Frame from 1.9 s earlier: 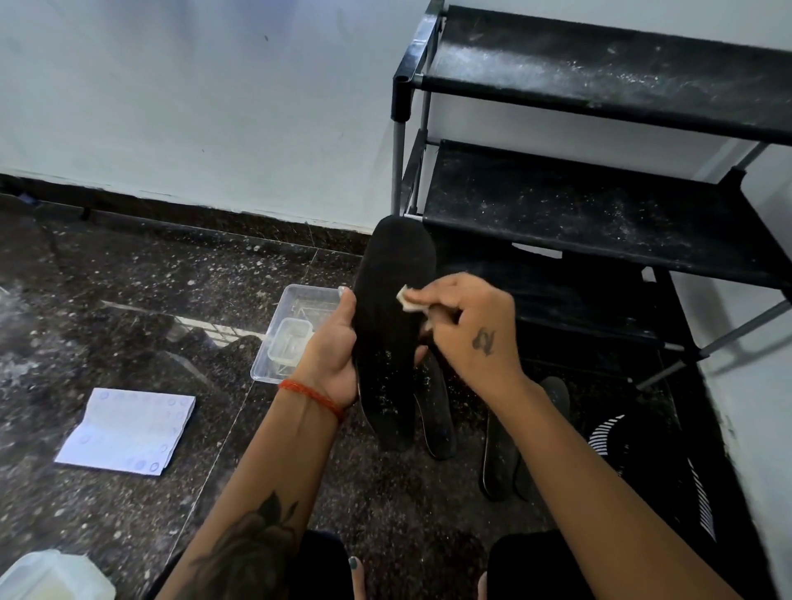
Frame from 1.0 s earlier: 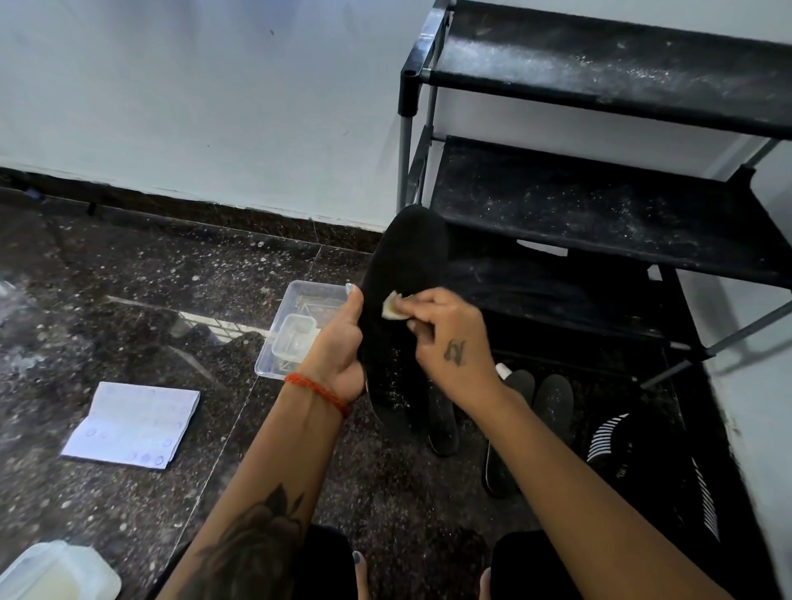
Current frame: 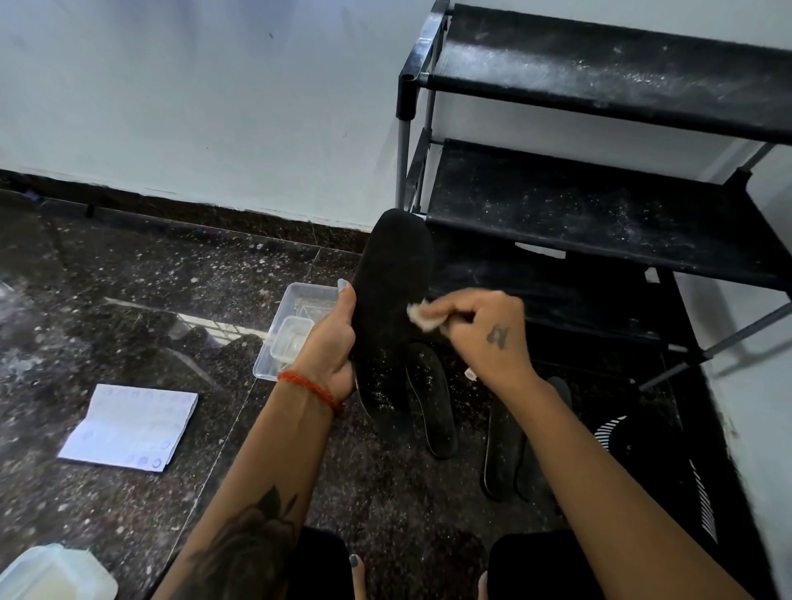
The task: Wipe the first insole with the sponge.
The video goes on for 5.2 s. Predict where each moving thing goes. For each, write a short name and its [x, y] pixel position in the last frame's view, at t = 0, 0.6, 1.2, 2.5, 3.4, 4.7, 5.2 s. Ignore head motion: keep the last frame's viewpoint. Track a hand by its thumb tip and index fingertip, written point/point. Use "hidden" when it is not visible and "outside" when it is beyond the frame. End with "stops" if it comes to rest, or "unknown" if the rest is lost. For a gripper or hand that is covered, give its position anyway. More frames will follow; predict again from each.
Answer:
black insole: [389, 325] [390, 326] [390, 323] [394, 315] [411, 280] [391, 299] [389, 295]
small off-white sponge: [424, 317] [434, 310] [436, 307] [417, 341] [408, 325] [414, 307] [421, 319]
left hand: [356, 283]/[396, 295] [357, 278]/[398, 294] [355, 279]/[402, 293] [355, 280]/[411, 297] [371, 285]/[416, 294] [363, 289]/[408, 299] [362, 287]/[398, 293]
right hand: [443, 318]/[423, 304] [453, 314]/[430, 300] [445, 314]/[423, 295] [409, 342]/[402, 329] [425, 319]/[408, 314] [433, 301]/[411, 302] [440, 316]/[421, 315]

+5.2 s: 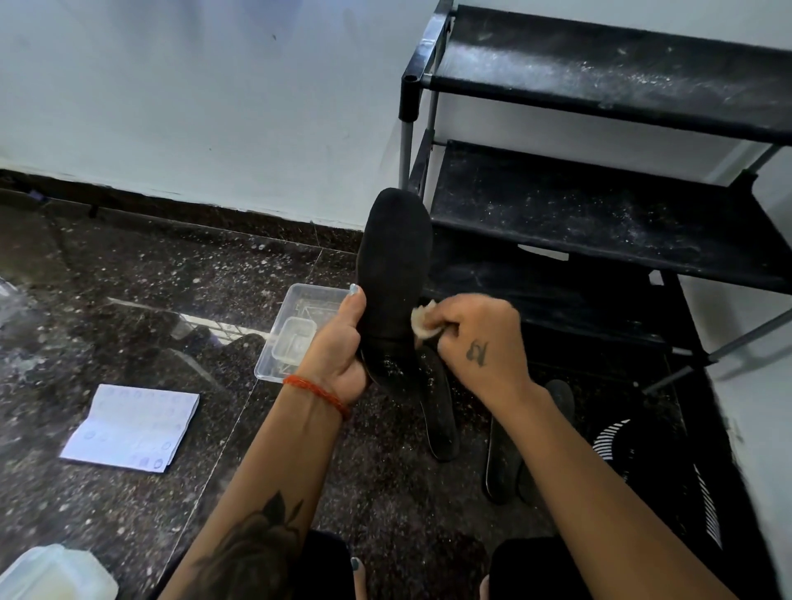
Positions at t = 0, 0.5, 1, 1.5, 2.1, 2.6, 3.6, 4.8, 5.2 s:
small off-white sponge: [423, 322] [431, 313] [431, 318] [422, 328] [441, 310] [439, 322] [384, 359] [373, 355] [376, 349]
left hand: [364, 289]/[400, 295] [363, 291]/[397, 295] [364, 288]/[394, 290] [362, 287]/[397, 291] [358, 290]/[384, 288] [359, 292]/[376, 291] [356, 289]/[390, 295] [356, 284]/[385, 293] [355, 279]/[386, 287]
right hand: [442, 318]/[423, 317] [454, 316]/[431, 313] [448, 311]/[427, 322] [431, 320]/[416, 328] [453, 300]/[433, 293] [458, 315]/[439, 320] [403, 357]/[377, 356] [392, 359]/[375, 363] [388, 352]/[365, 344]

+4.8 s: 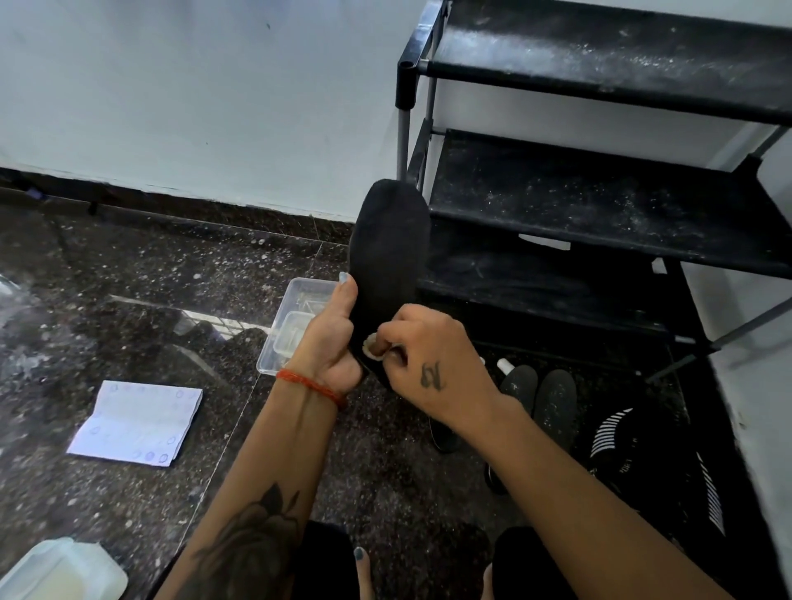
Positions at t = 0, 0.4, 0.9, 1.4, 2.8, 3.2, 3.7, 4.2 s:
black insole: [386, 285] [387, 279] [380, 279] [373, 275] [375, 287] stops
small off-white sponge: [372, 346] [375, 340] [401, 331] [405, 326] [389, 344] [372, 347] [373, 357] [411, 347]
left hand: [354, 276]/[383, 284] [353, 270]/[385, 278] [346, 269]/[380, 268] [341, 269]/[384, 271] [345, 274]/[382, 278] [339, 272]/[381, 274] [342, 273]/[397, 281] [341, 270]/[399, 285]
right hand: [391, 350]/[374, 355] [387, 343]/[364, 336] [407, 330]/[388, 325] [420, 329]/[400, 327] [405, 350]/[396, 357] [390, 344]/[373, 357] [385, 356]/[363, 356] [404, 348]/[394, 333]

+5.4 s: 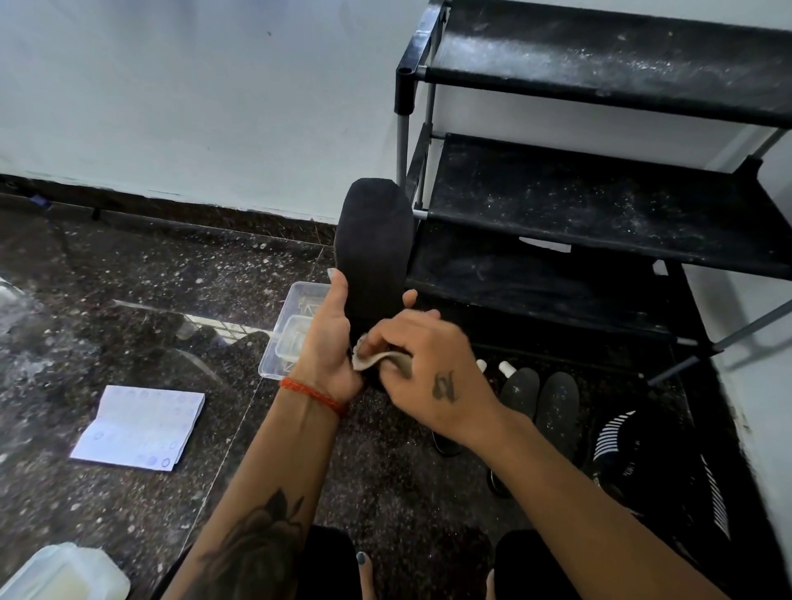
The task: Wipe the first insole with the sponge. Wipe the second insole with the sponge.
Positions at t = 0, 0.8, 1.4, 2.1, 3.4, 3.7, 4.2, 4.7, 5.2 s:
black insole: [374, 283] [371, 292] [384, 363] [370, 418] [381, 477] stops
black insole: [444, 443] [444, 443] [444, 443] [444, 443] [441, 370] [477, 402] outside [537, 445] [557, 413]
small off-white sponge: [371, 358] [436, 309] [399, 355] [377, 431] [451, 410] [453, 390] [483, 419] [495, 352] [478, 332]
left hand: [337, 269]/[413, 288] [340, 277]/[402, 288] [368, 357]/[383, 347] [357, 425]/[351, 417] [431, 399]/[433, 400] [414, 372]/[421, 380] [391, 318]/[443, 327] [403, 300]/[480, 323] [426, 308]/[496, 337]
right hand: [384, 357]/[362, 351] [429, 303]/[428, 300] [393, 350]/[393, 349] [376, 426]/[376, 427] [452, 403]/[452, 407] [448, 388]/[453, 389] [471, 418]/[477, 418] [499, 342]/[493, 340] [494, 340]/[468, 329]

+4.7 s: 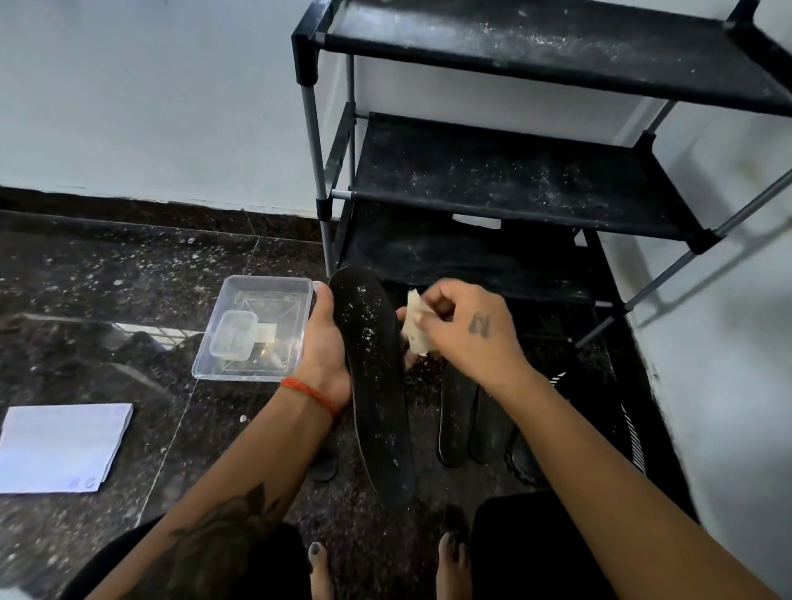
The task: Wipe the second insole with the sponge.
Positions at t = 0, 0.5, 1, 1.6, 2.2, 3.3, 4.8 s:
black insole: [377, 386] [392, 392] [391, 394] [391, 396] [393, 398] [386, 394] [392, 400]
small off-white sponge: [417, 323] [404, 307] [392, 301] [424, 289] [417, 271] [411, 288] [409, 281]
left hand: [324, 279]/[404, 297] [351, 287]/[420, 309] [353, 292]/[407, 308] [358, 291]/[409, 307] [365, 290]/[410, 301] [362, 284]/[410, 300] [374, 286]/[421, 299]
right hand: [420, 313]/[414, 312] [420, 313]/[395, 305] [403, 315]/[384, 298] [430, 308]/[413, 283] [428, 285]/[413, 273] [433, 293]/[410, 284] [422, 291]/[406, 272]

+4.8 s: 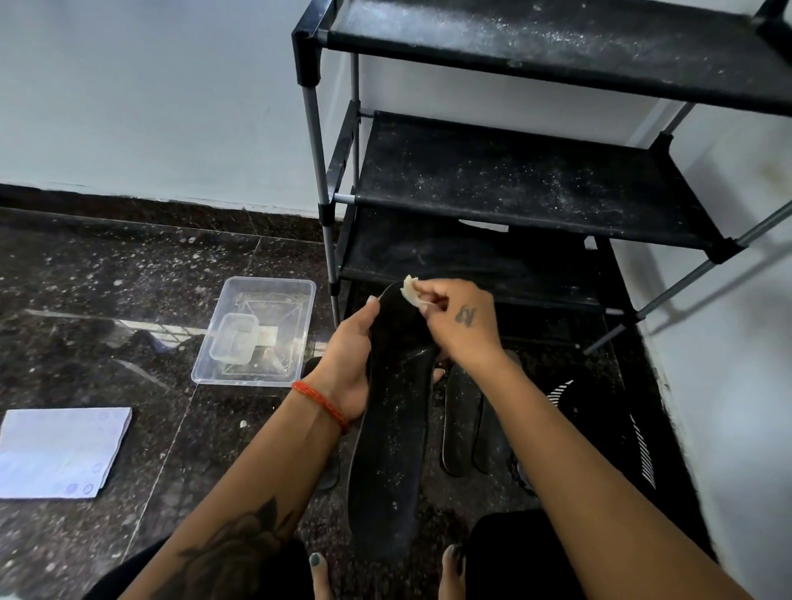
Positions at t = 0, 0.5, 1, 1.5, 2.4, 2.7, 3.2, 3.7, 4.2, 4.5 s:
black insole: [395, 418] [391, 415] [392, 417] [390, 417] [382, 411] [388, 418] [388, 415] [379, 407] stops
small off-white sponge: [413, 292] [422, 280] [433, 267] [433, 263] [437, 297] [397, 275] [399, 281] [417, 278] [427, 280] [386, 289]
left hand: [377, 298]/[427, 312] [374, 289]/[411, 287] [390, 289]/[431, 290] [393, 290]/[433, 296] [370, 287]/[429, 309] [384, 291]/[430, 300] [369, 287]/[427, 305] [357, 276]/[420, 298] [355, 274]/[417, 296] [359, 280]/[424, 308]
right hand: [428, 303]/[411, 282] [431, 289]/[417, 268] [451, 277]/[438, 255] [444, 272]/[431, 247] [442, 295]/[436, 296] [409, 282]/[392, 275] [422, 292]/[398, 273] [444, 289]/[416, 271] [451, 289]/[423, 274] [403, 308]/[380, 277]

